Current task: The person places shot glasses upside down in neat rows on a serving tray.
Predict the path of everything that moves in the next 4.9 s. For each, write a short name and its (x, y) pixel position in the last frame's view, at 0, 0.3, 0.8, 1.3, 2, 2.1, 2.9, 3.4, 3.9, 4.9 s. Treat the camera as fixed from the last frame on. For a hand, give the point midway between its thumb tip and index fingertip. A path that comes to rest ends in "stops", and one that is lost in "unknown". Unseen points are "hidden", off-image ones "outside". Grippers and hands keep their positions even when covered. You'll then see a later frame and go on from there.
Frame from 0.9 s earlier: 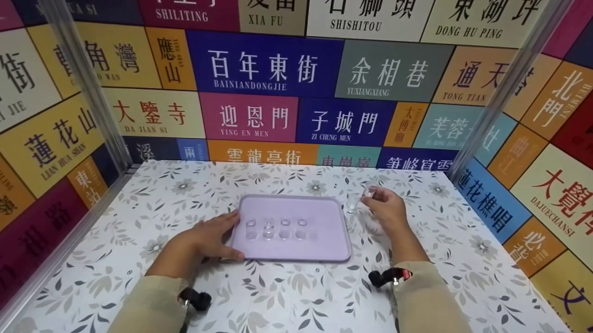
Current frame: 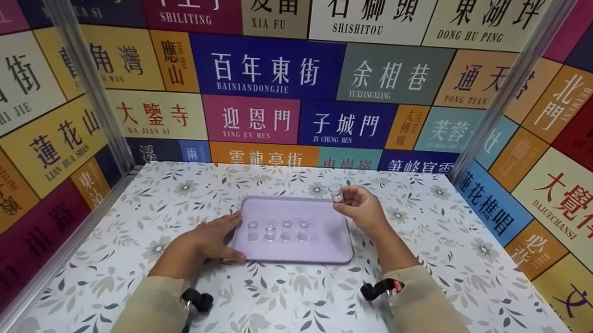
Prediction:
clear shot glass: (336, 193) (332, 202) (325, 212) (324, 221) (320, 230) stops
right hand: (342, 195) (340, 201) (333, 204) (328, 212) (323, 221) (324, 219) (353, 194) (364, 191) (366, 187) (356, 204)

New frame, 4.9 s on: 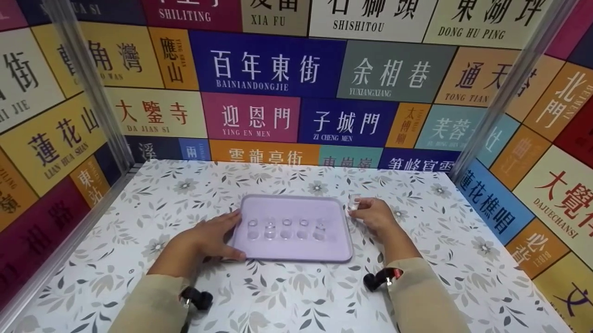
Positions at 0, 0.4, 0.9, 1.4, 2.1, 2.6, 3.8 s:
clear shot glass: (352, 204) (352, 205) (343, 200) (334, 200) (338, 203) (339, 211) (336, 230)
right hand: (356, 202) (356, 203) (347, 199) (339, 201) (346, 202) (351, 202) (341, 220)

